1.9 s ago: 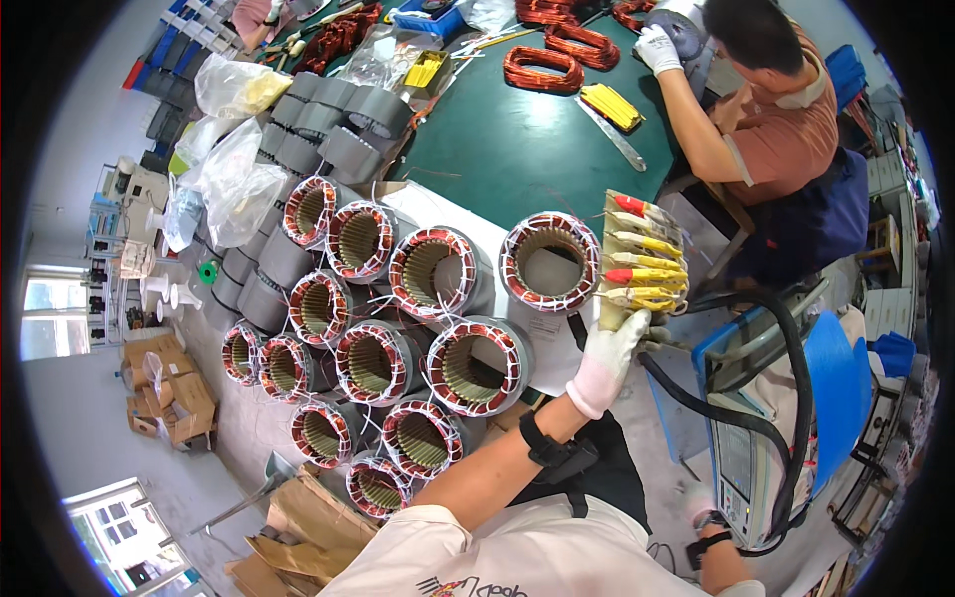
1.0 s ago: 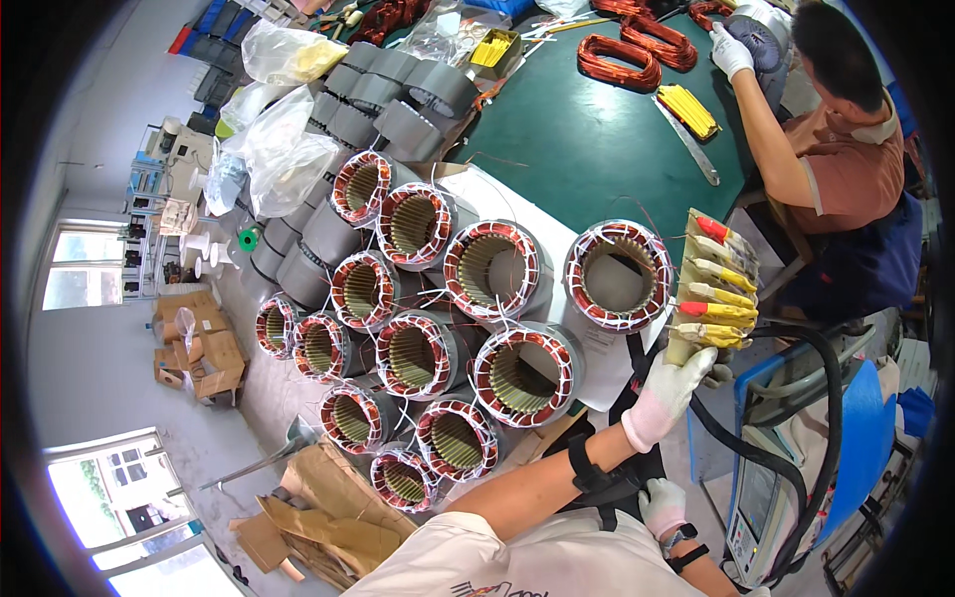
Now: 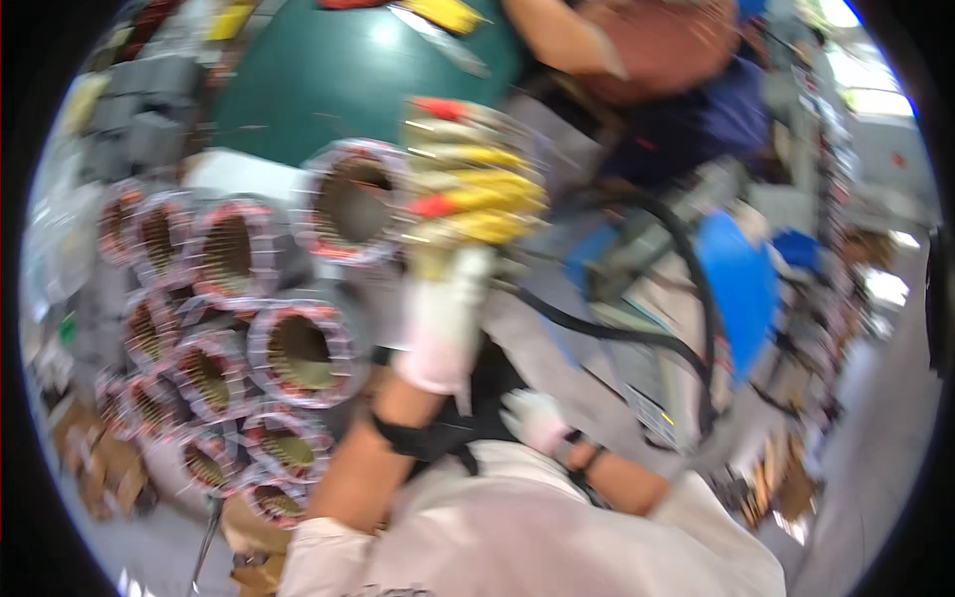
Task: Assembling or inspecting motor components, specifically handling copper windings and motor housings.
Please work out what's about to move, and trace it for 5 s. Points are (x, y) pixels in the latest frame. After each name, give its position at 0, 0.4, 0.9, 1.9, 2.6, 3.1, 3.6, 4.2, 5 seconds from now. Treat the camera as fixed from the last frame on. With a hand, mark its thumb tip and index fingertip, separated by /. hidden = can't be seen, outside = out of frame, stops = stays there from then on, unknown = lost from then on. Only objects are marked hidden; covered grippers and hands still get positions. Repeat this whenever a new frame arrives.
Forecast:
left hand: (482, 248)/(492, 231) (474, 244)/(480, 223) (478, 245)/(488, 225) (481, 242)/(490, 223) (477, 240)/(486, 221) (498, 243)/(513, 226) (497, 245)/(512, 229) (496, 235)/(508, 219) (456, 223)/(469, 206)

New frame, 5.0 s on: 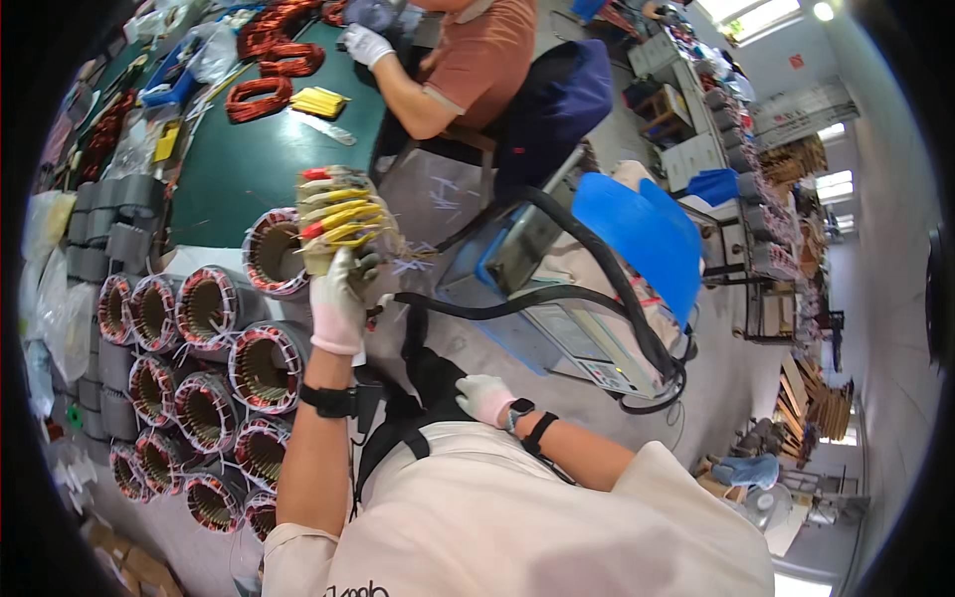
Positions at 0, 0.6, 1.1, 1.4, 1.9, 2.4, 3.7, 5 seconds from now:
test board with red and yellow clips: (337, 213) (345, 215) (342, 217) (338, 216) (338, 237) (337, 265) (452, 249) (463, 188)
grey stator with laced copper windings: (279, 251) (279, 251) (279, 251) (279, 251) (279, 251) (279, 251) (279, 251) (277, 194)
left hand: (347, 246)/(355, 234) (345, 249)/(359, 241) (345, 252)/(359, 244) (329, 248)/(350, 243) (295, 280)/(325, 258) (346, 273)/(340, 266) (428, 220)/(419, 215) (302, 199)/(278, 199)
right hand: (462, 399)/(468, 391) (462, 407)/(467, 399) (464, 407)/(468, 398) (456, 374)/(458, 367) (370, 196)/(359, 208) (359, 271)/(342, 253) (489, 232)/(449, 243) (491, 177)/(465, 175)

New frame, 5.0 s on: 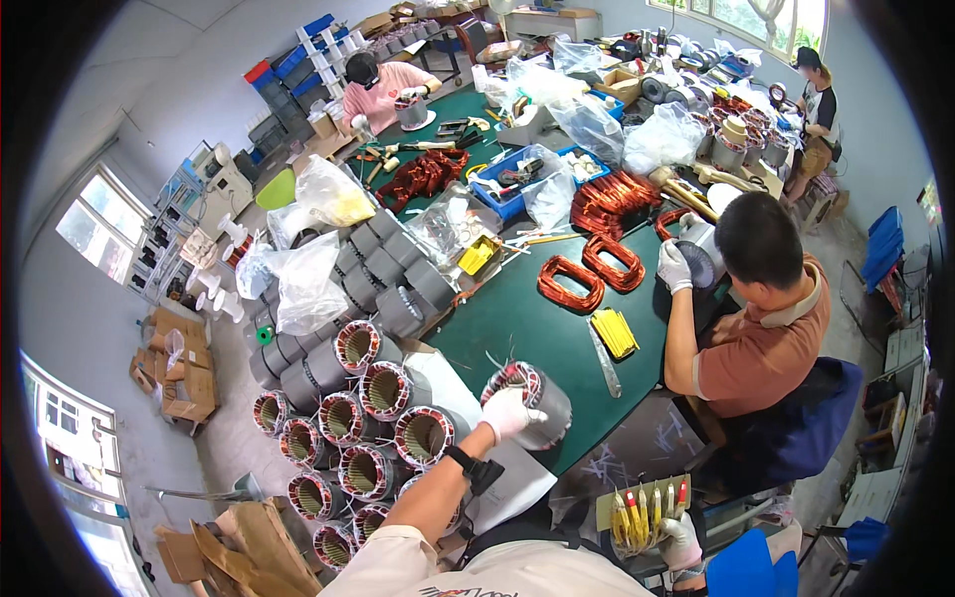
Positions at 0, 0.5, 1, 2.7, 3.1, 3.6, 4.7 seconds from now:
test board with red and yellow clips: (643, 510) (644, 507) (634, 516) (608, 541) (618, 543) (616, 557) (594, 554)
grey stator with laced copper windings: (527, 406) (475, 321) (470, 312) stops
grey stator with laced copper windings: (422, 497) (422, 497) (422, 497) (435, 501) (494, 511) (529, 458) (513, 454)
left hand: (542, 419)/(528, 396) (485, 351)/(482, 337) (481, 340)/(476, 323) (472, 515)/(449, 509) (494, 518)/(488, 510) (507, 487)/(514, 480) (523, 404)/(526, 404)
right hand: (663, 521)/(656, 498) (663, 516)/(656, 494) (655, 521)/(646, 502) (628, 548)/(617, 531) (636, 553)/(627, 534) (631, 570)/(624, 555) (609, 568)/(603, 560)

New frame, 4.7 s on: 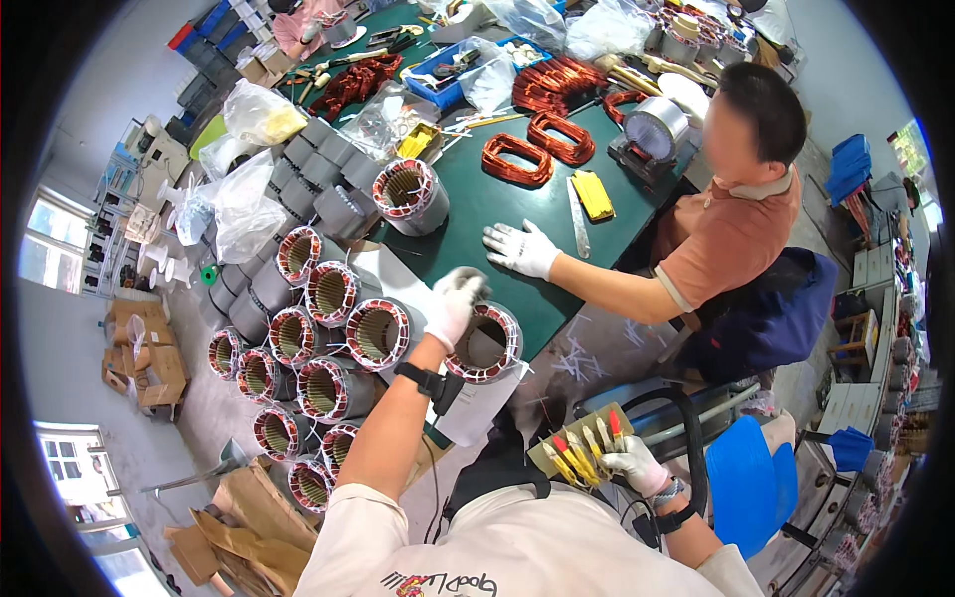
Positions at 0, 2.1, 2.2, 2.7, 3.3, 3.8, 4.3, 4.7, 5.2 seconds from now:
test board with red and yellow clips: (583, 448) (522, 428) (517, 426) (527, 422) (559, 426) (549, 439) (560, 443) stops
left hand: (481, 281)/(484, 281) (464, 388)/(455, 358) (487, 396)/(480, 357) (509, 376)/(516, 364) (503, 368)/(504, 361) (421, 333)/(426, 329) (496, 377)/(493, 364) stops
right hand: (603, 462)/(594, 454) (542, 447)/(534, 418) (531, 441)/(530, 410) (532, 440)/(535, 402) (571, 445)/(571, 423) (572, 461)/(566, 422) (589, 452)/(585, 434) stops

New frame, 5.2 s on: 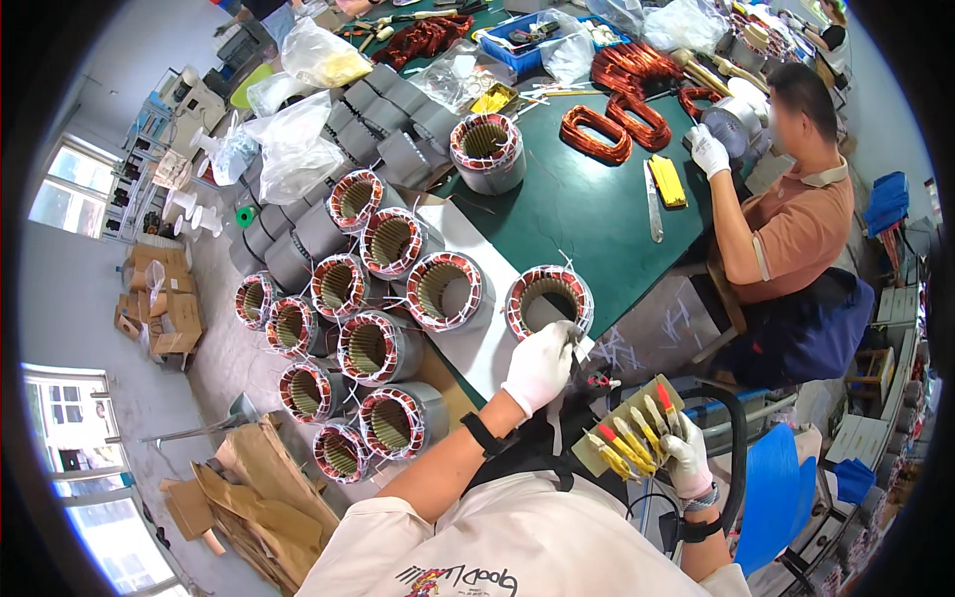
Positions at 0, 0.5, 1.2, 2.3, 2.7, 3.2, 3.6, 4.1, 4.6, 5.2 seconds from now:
test board with red and yellow clips: (631, 430) (635, 434) (640, 426) (625, 426) (618, 436) (635, 416) (624, 410) (615, 399) stops
left hand: (570, 346)/(573, 332) (594, 374)/(594, 358) (571, 365)/(575, 337) (594, 394)/(605, 382) (595, 403)/(606, 387) (573, 380)/(572, 351) (562, 371)/(565, 359) (583, 375)/(590, 368) (583, 377)/(590, 370) (561, 380)/(569, 367)
right hand: (665, 437)/(655, 411) (669, 440)/(659, 410) (681, 430)/(667, 402) (674, 415)/(654, 399) (665, 416)/(645, 405) (687, 401)/(675, 377) (659, 410)/(663, 373) (640, 407)/(654, 364) stops

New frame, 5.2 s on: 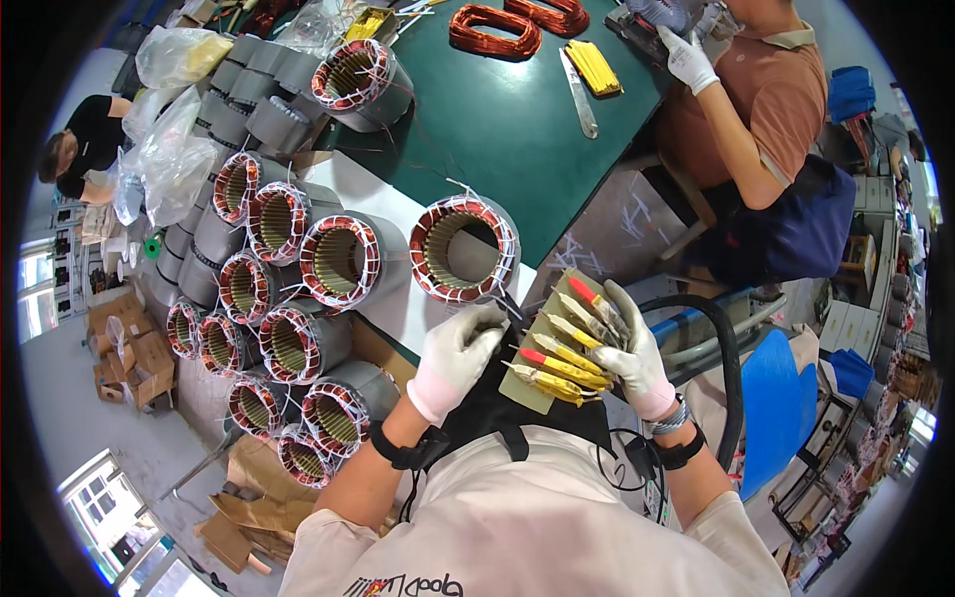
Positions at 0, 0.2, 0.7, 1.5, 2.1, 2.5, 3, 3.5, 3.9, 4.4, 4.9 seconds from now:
test board with red and yellow clips: (563, 343) (565, 346) (574, 334) (577, 314) (577, 318) (578, 331) (570, 331) (571, 323) (576, 311) (574, 316) (566, 311)
left hand: (497, 333)/(504, 315) (520, 329)/(530, 310) (533, 371)/(538, 357) (527, 352)/(533, 336) (512, 322)/(510, 307) (513, 325)/(507, 308) (530, 379)/(543, 357) (488, 339)/(497, 322) (461, 203)/(458, 196) (494, 228)/(501, 225) (508, 236)/(508, 234)
right hand: (597, 351)/(606, 287) (600, 350)/(607, 287) (603, 342)/(613, 281) (596, 356)/(578, 319) (590, 359)/(578, 325) (585, 380)/(572, 340) (594, 413)/(572, 402) (613, 331)/(591, 293) (616, 300)/(594, 272) (607, 291)/(591, 270) (600, 281)/(584, 263)

